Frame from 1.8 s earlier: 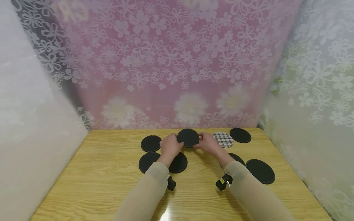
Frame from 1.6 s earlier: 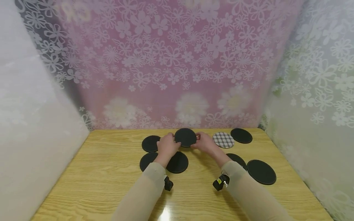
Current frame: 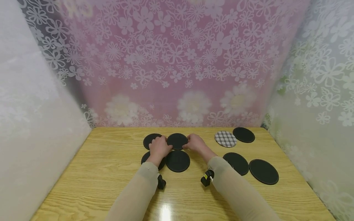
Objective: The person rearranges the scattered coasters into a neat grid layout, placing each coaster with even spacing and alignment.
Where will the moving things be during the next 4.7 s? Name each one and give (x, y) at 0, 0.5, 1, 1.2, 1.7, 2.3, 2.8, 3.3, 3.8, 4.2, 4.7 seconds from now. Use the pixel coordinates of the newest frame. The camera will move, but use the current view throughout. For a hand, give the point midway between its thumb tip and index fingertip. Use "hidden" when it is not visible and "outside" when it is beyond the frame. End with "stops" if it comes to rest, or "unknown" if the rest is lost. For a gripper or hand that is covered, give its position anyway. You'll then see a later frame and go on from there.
left hand: (173, 142) (172, 141) (172, 141) (172, 141) (172, 141) (177, 139) (184, 138) (190, 140) (197, 144) (205, 146) (214, 151)
right hand: (188, 144) (186, 144) (186, 143) (186, 143) (187, 146) (194, 141) (204, 143) (215, 146) (225, 150) (232, 154) (239, 156)

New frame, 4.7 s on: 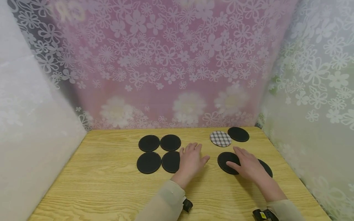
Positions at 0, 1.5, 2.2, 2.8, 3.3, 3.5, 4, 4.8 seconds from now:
round black coaster: (230, 163) (230, 163) (232, 163) (231, 163) (231, 162) (232, 162) (230, 159) (219, 152)
left hand: (209, 150) (224, 162) (225, 164) (224, 164) (224, 164) (224, 163) (222, 160) (213, 154)
right hand: (233, 155) (241, 165) (243, 165) (243, 162) (245, 157) (246, 156) (243, 154) (233, 147)

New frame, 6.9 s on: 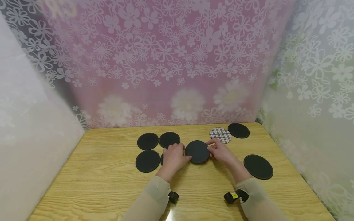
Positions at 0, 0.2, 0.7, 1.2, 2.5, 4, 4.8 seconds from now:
left hand: (192, 153) (191, 154) (191, 156) (191, 157) (189, 157) (192, 147) (202, 147)
right hand: (210, 146) (209, 146) (209, 147) (209, 151) (210, 153) (215, 150) (231, 150)

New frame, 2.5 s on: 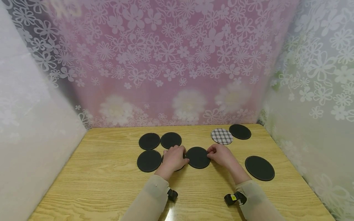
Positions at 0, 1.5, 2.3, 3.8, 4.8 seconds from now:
left hand: (191, 157) (193, 148) (204, 148) (235, 155) (249, 164)
right hand: (211, 154) (216, 150) (232, 150) (268, 155) (273, 161)

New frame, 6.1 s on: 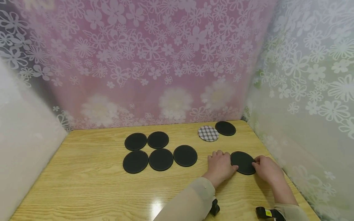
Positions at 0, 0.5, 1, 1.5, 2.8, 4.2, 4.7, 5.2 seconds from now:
round black coaster: (243, 163) (242, 163) (240, 162) (238, 160) (216, 148) (208, 150) stops
left hand: (237, 163) (234, 161) (233, 162) (231, 160) (210, 150) (202, 152) stops
right hand: (258, 162) (257, 161) (254, 158) (253, 156) (230, 143) (221, 145) (221, 145) (220, 148)

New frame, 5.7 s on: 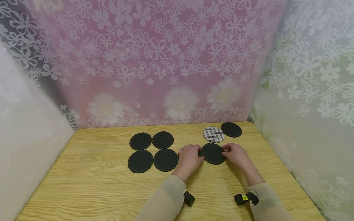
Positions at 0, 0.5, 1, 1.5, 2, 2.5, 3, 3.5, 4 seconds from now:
left hand: (206, 153) (206, 153) (206, 154) (207, 154) (207, 154) (207, 154) (207, 154) (206, 145) (205, 134)
right hand: (226, 150) (226, 151) (226, 151) (227, 152) (227, 152) (227, 152) (227, 151) (228, 142) (229, 135)

